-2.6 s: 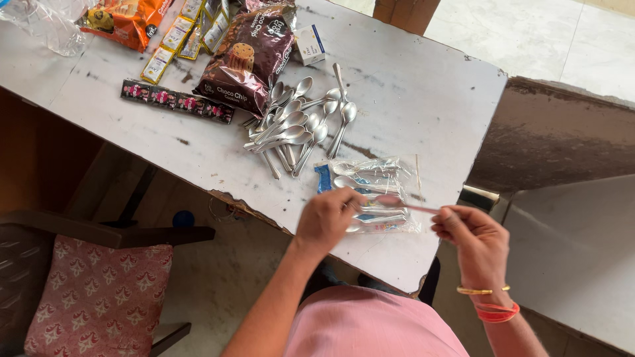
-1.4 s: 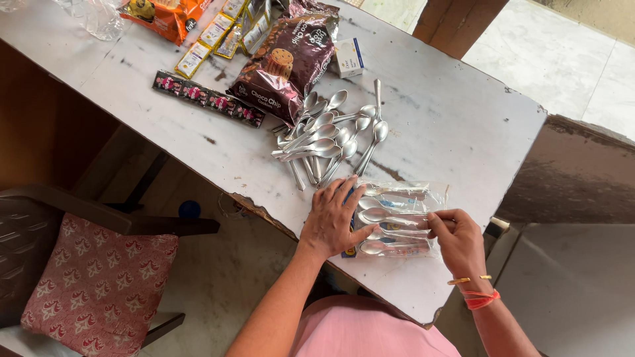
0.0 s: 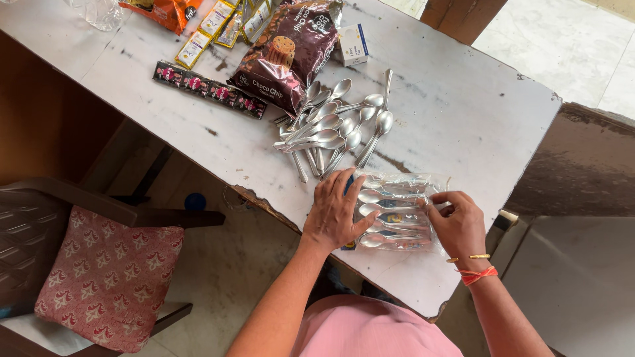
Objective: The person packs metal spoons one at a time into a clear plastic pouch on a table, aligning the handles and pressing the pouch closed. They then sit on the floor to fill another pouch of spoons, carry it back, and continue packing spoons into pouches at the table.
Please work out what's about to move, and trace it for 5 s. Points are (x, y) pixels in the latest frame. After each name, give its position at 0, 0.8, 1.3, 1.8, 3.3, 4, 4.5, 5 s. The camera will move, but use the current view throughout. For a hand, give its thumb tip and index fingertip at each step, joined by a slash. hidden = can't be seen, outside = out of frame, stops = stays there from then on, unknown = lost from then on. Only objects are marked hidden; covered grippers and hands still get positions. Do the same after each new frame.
clear plastic spoon pouch with blue header: (392, 212) (392, 212) (392, 212) (392, 212) (392, 212) (392, 212) (367, 265) (282, 348)
metal spoon: hidden hidden hidden (334, 134) outside (418, 347) (367, 317) outside
left hand: (377, 214)/(360, 174) (359, 192)/(346, 193) (371, 139)/(364, 136) (345, 136)/(339, 137) outside (358, 269)/(356, 228) (313, 277)/(318, 260) (279, 322)/(289, 316)
right hand: (422, 204)/(433, 201) (446, 217)/(447, 210) (487, 242)/(487, 235) (510, 256)/(511, 248) outside (452, 287)/(438, 312) (395, 275)/(398, 311) outside

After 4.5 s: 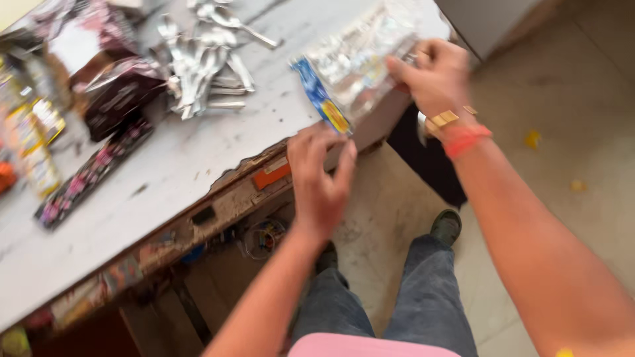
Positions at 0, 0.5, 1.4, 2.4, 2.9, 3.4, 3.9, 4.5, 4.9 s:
clear plastic spoon pouch with blue header: (359, 67) (427, 251) (384, 251) stops
metal spoon: (422, 111) (460, 310) (392, 294) (414, 271) (393, 263) (388, 259) (388, 256) (383, 254) hidden
left hand: (352, 149)/(338, 141) (400, 245)/(400, 236) (376, 234)/(377, 219) (350, 248)/(365, 240) (355, 247)/(367, 239) (353, 250)/(370, 239) (355, 251)/(369, 232) stops
right hand: (388, 57)/(427, 68) (447, 273)/(467, 293) (389, 272)/(394, 282) (426, 276)/(427, 277) (404, 269)/(407, 269) (398, 268)/(400, 266) (400, 261)/(403, 262) (398, 261)/(404, 255) (399, 261)/(408, 255)

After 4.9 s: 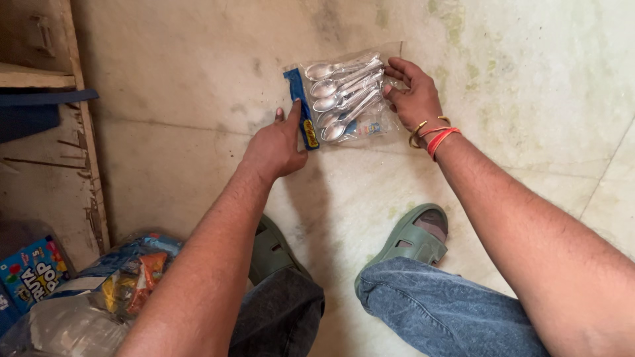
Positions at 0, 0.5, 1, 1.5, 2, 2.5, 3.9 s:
right hand: (385, 88)/(391, 60) (383, 99)/(385, 88) (389, 90)/(389, 83) (391, 88)/(392, 67) (393, 87)/(394, 65) (388, 94)/(386, 78) (393, 92)/(392, 74)

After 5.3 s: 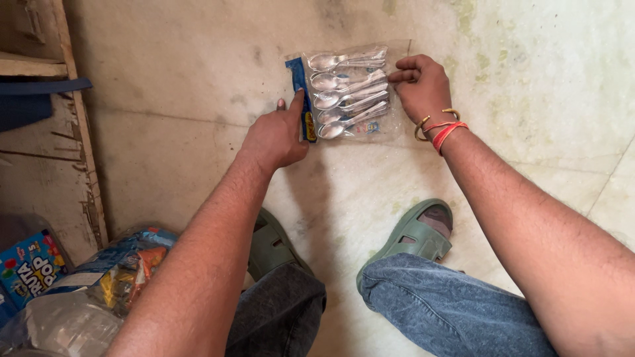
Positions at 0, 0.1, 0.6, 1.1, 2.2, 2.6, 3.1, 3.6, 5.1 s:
clear plastic spoon pouch with blue header: (347, 93) (347, 93) (348, 94) (364, 88) (366, 56) (363, 68) (360, 68) (361, 68) (364, 75)
left hand: (298, 148)/(296, 88) (299, 147)/(296, 88) (311, 114)/(291, 81) (286, 105)/(270, 84) (322, 100)/(311, 102) (357, 118)/(336, 112) (352, 119)/(350, 126) (358, 118)/(360, 127) (322, 61)/(315, 65)
right hand: (402, 82)/(398, 63) (400, 82)/(396, 64) (398, 86)/(410, 78) (402, 62)/(393, 64) (417, 101)/(410, 102) (395, 110)/(400, 129) (400, 105)/(416, 115) (402, 90)/(415, 106) (396, 97)/(398, 101)

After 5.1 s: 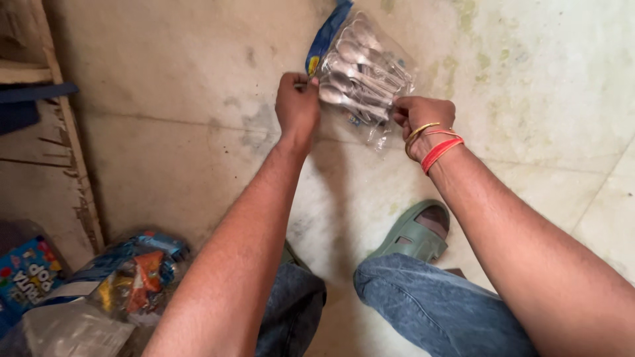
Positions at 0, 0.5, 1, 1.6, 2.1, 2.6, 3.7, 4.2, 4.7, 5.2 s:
clear plastic spoon pouch with blue header: (361, 75) (477, 124) hidden hidden hidden hidden hidden hidden hidden hidden
left hand: (318, 61)/(310, 64) (318, 132)/(349, 121) unknown
right hand: (394, 96)/(396, 100) (609, 148)/(602, 145) unknown

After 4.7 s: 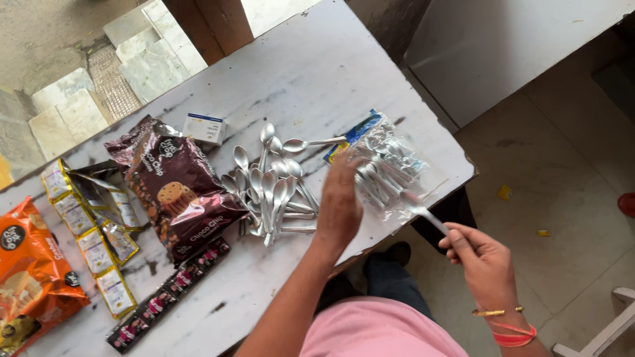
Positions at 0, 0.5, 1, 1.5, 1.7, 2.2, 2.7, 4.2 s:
metal spoon: (431, 217) (428, 192) (409, 172) (401, 166) (403, 165) hidden hidden hidden
metal spoon: (313, 143) (313, 143) (313, 143) (313, 143) (313, 143) (313, 143) (310, 141) (460, 252)
left hand: (347, 192)/(359, 159) (375, 194)/(353, 160) (376, 195)/(353, 160) (375, 195)/(353, 164) (373, 194)/(353, 165) (362, 184)/(363, 180) (302, 148)/(297, 131) (455, 240)/(454, 249)
right hand: (454, 234)/(447, 224) (452, 207)/(443, 196) (431, 176)/(432, 172) (418, 180)/(430, 182) (422, 177)/(433, 182) (447, 216)/(449, 220) (437, 204)/(436, 205) (464, 256)/(458, 250)

